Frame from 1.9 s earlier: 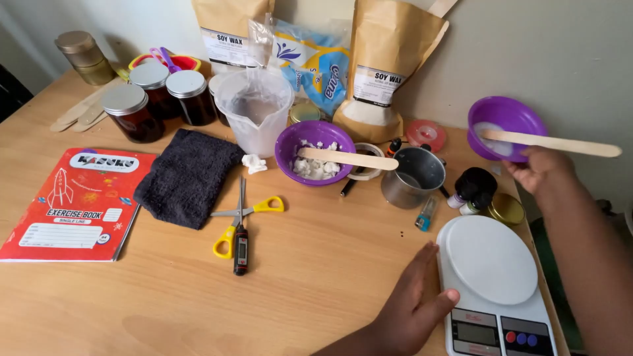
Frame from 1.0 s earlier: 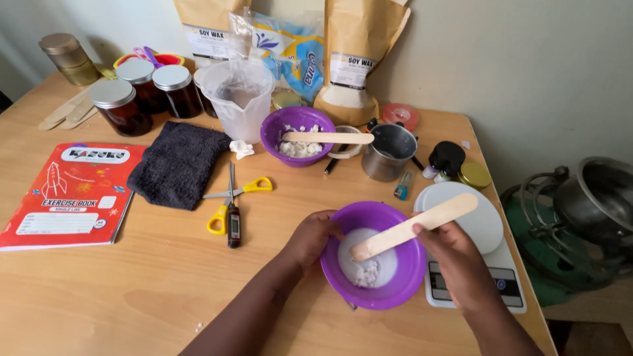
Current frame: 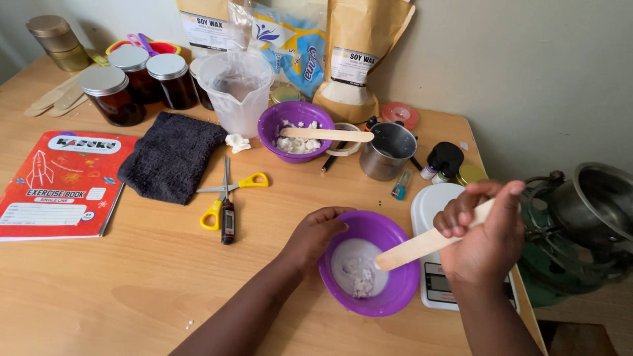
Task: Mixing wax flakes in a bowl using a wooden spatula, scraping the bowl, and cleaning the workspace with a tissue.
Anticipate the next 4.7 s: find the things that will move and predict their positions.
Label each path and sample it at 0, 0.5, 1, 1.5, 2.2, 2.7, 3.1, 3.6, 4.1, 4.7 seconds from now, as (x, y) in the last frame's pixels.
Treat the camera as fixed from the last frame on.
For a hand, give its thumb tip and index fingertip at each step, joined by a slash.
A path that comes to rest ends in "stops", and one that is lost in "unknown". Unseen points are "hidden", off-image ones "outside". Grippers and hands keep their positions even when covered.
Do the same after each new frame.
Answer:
purple plastic bowl with wax: (369, 263) (373, 272) (374, 272) (374, 274) (373, 276) (372, 276) (372, 275) (371, 271) (373, 266) (370, 274)
flat wooden spatula: (440, 236) (436, 241) (422, 243) (421, 240) (438, 249) (411, 266) (404, 283) (419, 271) (377, 307) (426, 262)
left hand: (345, 228)/(357, 215) (348, 219)/(329, 237) (350, 219)/(344, 240) (347, 223)/(352, 239) (350, 222)/(363, 234) (352, 221)/(339, 242) (357, 230)/(369, 227) (353, 228)/(364, 225) (352, 227)/(362, 224) (355, 229)/(366, 229)
right hand: (519, 188)/(472, 194) (509, 207)/(461, 223) (478, 200)/(449, 227) (481, 187)/(459, 219) (521, 200)/(485, 232) (458, 248)/(431, 272) (441, 300)/(413, 310) (432, 231)/(416, 279) (346, 329)/(379, 330) (427, 238)/(427, 276)

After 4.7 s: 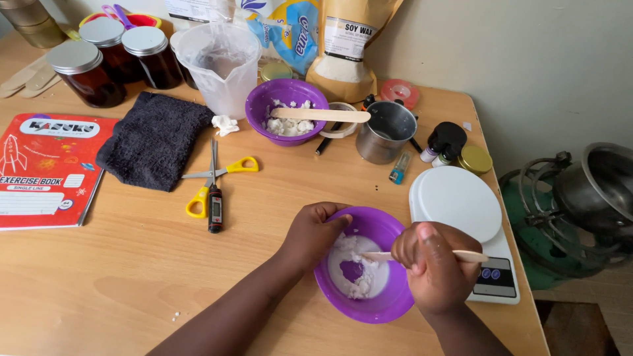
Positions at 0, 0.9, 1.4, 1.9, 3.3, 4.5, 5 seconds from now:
flat wooden spatula: (424, 256) (440, 253) (430, 251) (429, 244) (432, 252) (415, 261) (414, 258)
left hand: (351, 218)/(362, 217) (352, 218)/(363, 218) (352, 217)/(364, 216) (353, 217)/(364, 217) (352, 221)/(365, 220) (355, 224)/(366, 226) (358, 226)/(369, 228)
right hand: (426, 230)/(425, 271) (447, 225)/(444, 269) (426, 222)/(427, 264) (433, 221)/(432, 258) (430, 232)/(434, 269) (411, 236)/(415, 277) (402, 251)/(417, 273)

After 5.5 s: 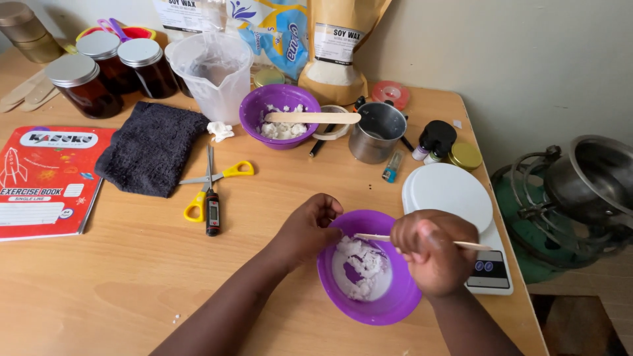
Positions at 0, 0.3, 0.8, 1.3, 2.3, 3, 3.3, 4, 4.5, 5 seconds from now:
flat wooden spatula: (421, 242) (424, 244) (438, 237) (431, 239) (431, 236) (423, 231) (426, 238) (420, 241) (435, 245) (414, 243)
left hand: (338, 233)/(341, 216) (346, 219)/(344, 210) (337, 235)/(341, 227) (349, 228)/(347, 223) (354, 229)/(354, 208) (348, 242)/(370, 229) (356, 227)/(367, 226) stops
right hand: (426, 224)/(425, 262) (430, 224)/(434, 262) (444, 210)/(442, 251) (428, 210)/(432, 254) (432, 193)/(429, 242) (422, 187)/(418, 231) (426, 205)/(421, 246) (408, 206)/(412, 248) (431, 218)/(430, 255) (406, 222)/(411, 257)

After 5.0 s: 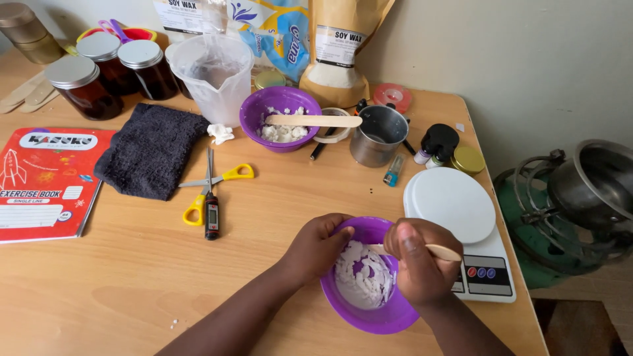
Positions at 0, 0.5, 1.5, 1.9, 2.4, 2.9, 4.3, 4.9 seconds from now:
flat wooden spatula: (414, 250) (445, 245) (451, 242) (436, 243) (435, 239) (423, 246) (430, 249) (416, 254)
left hand: (351, 229)/(364, 230) (339, 246)/(337, 231) (352, 229)/(348, 213) (349, 230)/(360, 219) (350, 227)/(361, 223) (351, 226)/(363, 226) stops
right hand: (406, 229)/(411, 265) (450, 221)/(447, 259) (467, 208)/(457, 252) (434, 209)/(432, 253) (433, 204)/(432, 249) (421, 226)/(426, 260) (422, 220)/(429, 260) (397, 234)/(406, 266)

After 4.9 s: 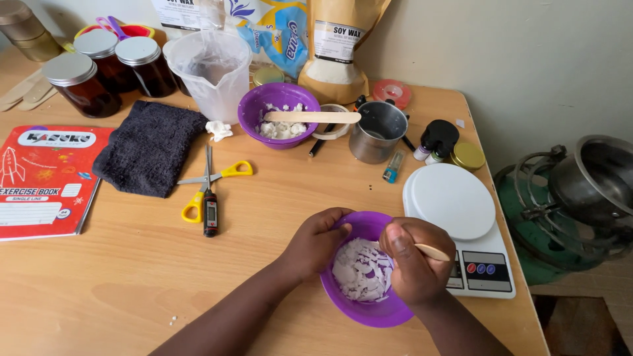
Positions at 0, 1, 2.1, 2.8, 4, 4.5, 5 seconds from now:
flat wooden spatula: (413, 248) (415, 250) (430, 248) (434, 241) (424, 243) (417, 240) (424, 240)
left hand: (351, 226)/(364, 223) (352, 227)/(365, 224) (347, 232)/(360, 218) (345, 235)/(340, 231) (344, 237)/(362, 210) stops
right hand: (395, 229)/(404, 261) (408, 227)/(414, 262) (430, 230)/(427, 264) (432, 220)/(437, 258) (424, 225)/(427, 260) (409, 219)/(417, 255) (422, 222)/(427, 256)

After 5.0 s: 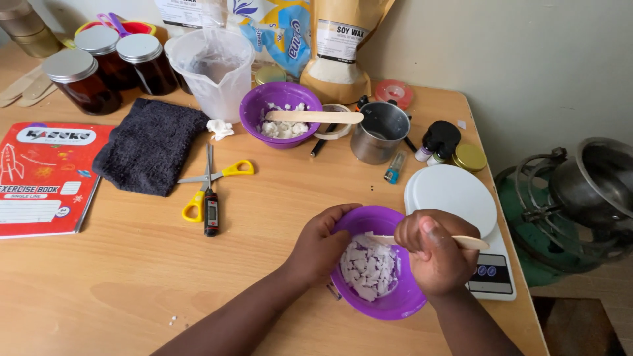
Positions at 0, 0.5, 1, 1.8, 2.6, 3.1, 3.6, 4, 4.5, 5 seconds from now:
flat wooden spatula: (427, 241) (424, 237) (437, 239) (429, 241) (443, 242) (442, 240) (447, 230) (437, 230) (421, 238) (433, 236)
left hand: (347, 236)/(365, 211) (346, 236)/(368, 213) (348, 234)/(364, 207) (349, 235)/(365, 208) (353, 233)/(369, 213) (342, 237)/(362, 210) (354, 244)/(372, 216) (357, 247)/(379, 218) (357, 248)/(379, 220) (355, 240)/(366, 217)
right hand: (426, 223)/(431, 257) (416, 217)/(421, 250) (434, 220)/(444, 258) (427, 226)/(440, 263) (443, 227)/(448, 259) (442, 209)/(435, 248) (467, 187)/(438, 221) (455, 193)/(428, 227) (429, 212)/(420, 249) (466, 208)/(449, 250)

